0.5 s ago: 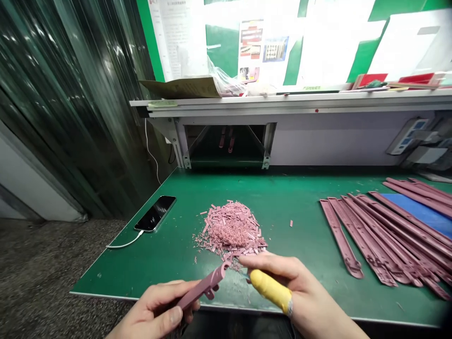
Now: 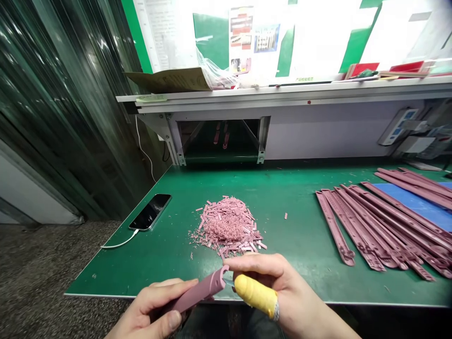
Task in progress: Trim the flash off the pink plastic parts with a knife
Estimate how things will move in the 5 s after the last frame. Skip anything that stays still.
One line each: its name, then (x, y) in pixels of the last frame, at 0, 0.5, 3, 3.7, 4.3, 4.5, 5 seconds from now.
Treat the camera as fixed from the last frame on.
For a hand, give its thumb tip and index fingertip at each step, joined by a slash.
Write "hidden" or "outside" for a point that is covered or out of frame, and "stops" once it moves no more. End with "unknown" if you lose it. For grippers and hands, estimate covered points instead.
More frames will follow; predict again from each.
red-handled trimming knife: (237, 278) (233, 268) outside (230, 301) (232, 267) (228, 271) (239, 241)
long pink plastic part: hidden (162, 285) (188, 284) (187, 265) (199, 281) (202, 283) (216, 278)
right hand: (237, 288)/(222, 269) (238, 277)/(221, 257) outside outside (230, 275)/(224, 259) (227, 277)/(222, 262) (241, 243)/(235, 235)

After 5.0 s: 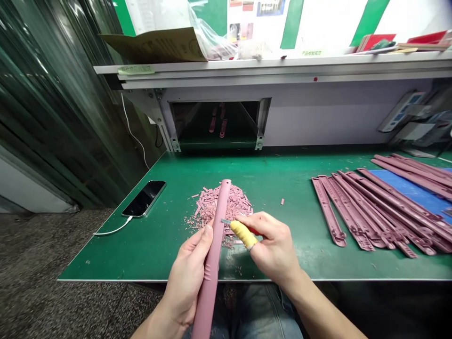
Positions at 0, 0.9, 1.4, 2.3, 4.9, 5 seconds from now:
red-handled trimming knife: (237, 225) (264, 259) (224, 253) (227, 312) hidden hidden
long pink plastic part: (213, 262) (202, 272) (204, 276) (200, 277) hidden hidden
left hand: (217, 228)/(223, 225) (204, 228)/(208, 237) (206, 228)/(208, 240) (203, 225)/(209, 229) unknown
right hand: (238, 228)/(232, 220) (264, 267)/(250, 264) (216, 287)/(223, 261) outside/(224, 331) unknown

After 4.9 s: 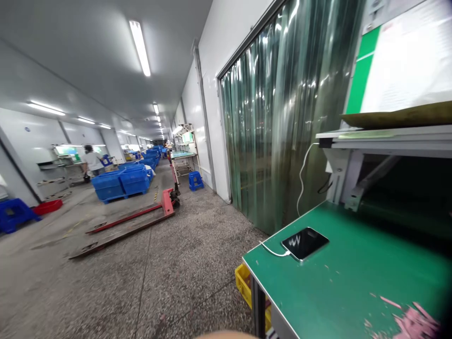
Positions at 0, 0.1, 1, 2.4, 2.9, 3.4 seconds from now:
long pink plastic part: hidden hidden (400, 319) (356, 298) stops

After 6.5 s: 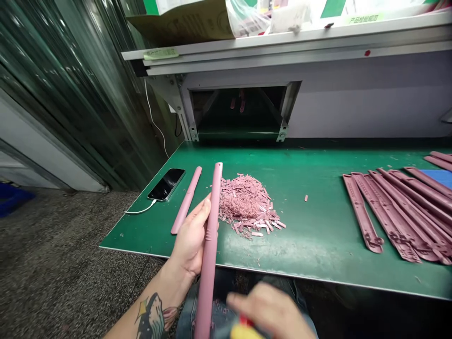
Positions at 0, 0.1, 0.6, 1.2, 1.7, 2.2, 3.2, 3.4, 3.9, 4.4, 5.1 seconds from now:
red-handled trimming knife: (244, 321) (255, 265) (252, 240) (273, 198) (253, 211) (217, 287) (263, 219) (262, 219) (262, 224) (261, 246) (246, 277)
long pink plastic part: (210, 250) (212, 253) (228, 255) (227, 255) (227, 270) (220, 259) (237, 259) (237, 258) (234, 257) (206, 253) (160, 231)
left hand: (213, 199)/(216, 194) (217, 204)/(220, 197) (233, 216)/(236, 211) (239, 239)/(239, 225) (237, 241)/(237, 227) (230, 214)/(232, 202) (239, 246)/(241, 233) (241, 248)/(241, 235) (239, 249)/(238, 234) (203, 213)/(207, 200) (201, 292)/(190, 216)
right hand: (239, 318)/(228, 284) (244, 280)/(236, 259) (253, 243)/(246, 233) (276, 207)/(265, 207) (242, 219)/(260, 223) (219, 295)/(235, 295) (250, 221)/(256, 239) (251, 224)/(260, 245) (252, 225)/(264, 244) (259, 255)/(243, 233) (236, 279)/(230, 277)

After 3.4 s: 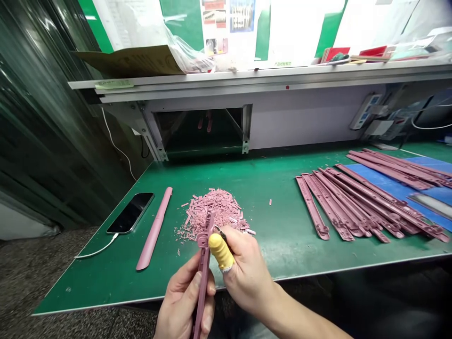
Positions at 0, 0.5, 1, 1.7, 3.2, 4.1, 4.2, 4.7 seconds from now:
red-handled trimming knife: (222, 234) (223, 240) (226, 261) (220, 297) (212, 283) (219, 274) (215, 281) (227, 268)
long pink plastic part: (201, 281) (200, 280) (169, 284) (85, 278) (137, 242) (159, 328) (159, 328) (136, 324)
left hand: (204, 269)/(207, 254) (203, 270)/(205, 254) (165, 240)/(171, 225) (126, 330)/(127, 253) (169, 287)/(200, 276) (185, 315)/(194, 272) (188, 313)/(195, 270) (187, 302)/(196, 262)
right hand: (211, 243)/(223, 261) (211, 242)/(228, 259) (224, 271)/(209, 252) (210, 303)/(204, 302) (201, 296)/(224, 286) (215, 272)/(229, 284) (217, 270)/(229, 287) (204, 280)/(222, 291)

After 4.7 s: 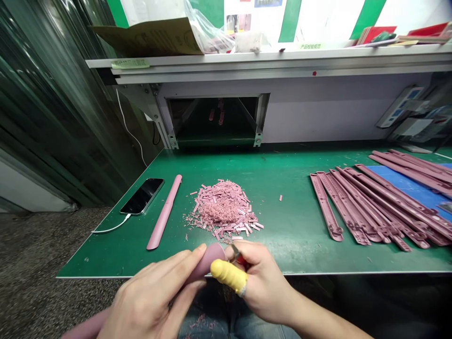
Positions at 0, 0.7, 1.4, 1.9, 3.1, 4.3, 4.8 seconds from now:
red-handled trimming knife: (237, 256) (200, 284) (202, 303) (211, 311) (288, 235) (247, 227) (256, 233)
long pink plastic part: (165, 212) (165, 212) (165, 212) (165, 212) (165, 212) (206, 263) (211, 264)
long pink plastic part: (148, 298) (184, 244) (188, 243) (184, 236) (262, 220) (318, 207) (318, 207)
left hand: (196, 284)/(206, 247) (189, 213)/(195, 220) (188, 216)/(205, 208) (191, 217)/(192, 208) (210, 206)/(207, 197) (222, 247)/(220, 230) (226, 261)/(220, 236)
right hand: (215, 265)/(231, 278) outside/(207, 297) (182, 335)/(208, 311) (219, 332)/(205, 302) (266, 234)/(261, 232) (264, 240)/(244, 221) (262, 245)/(254, 234)

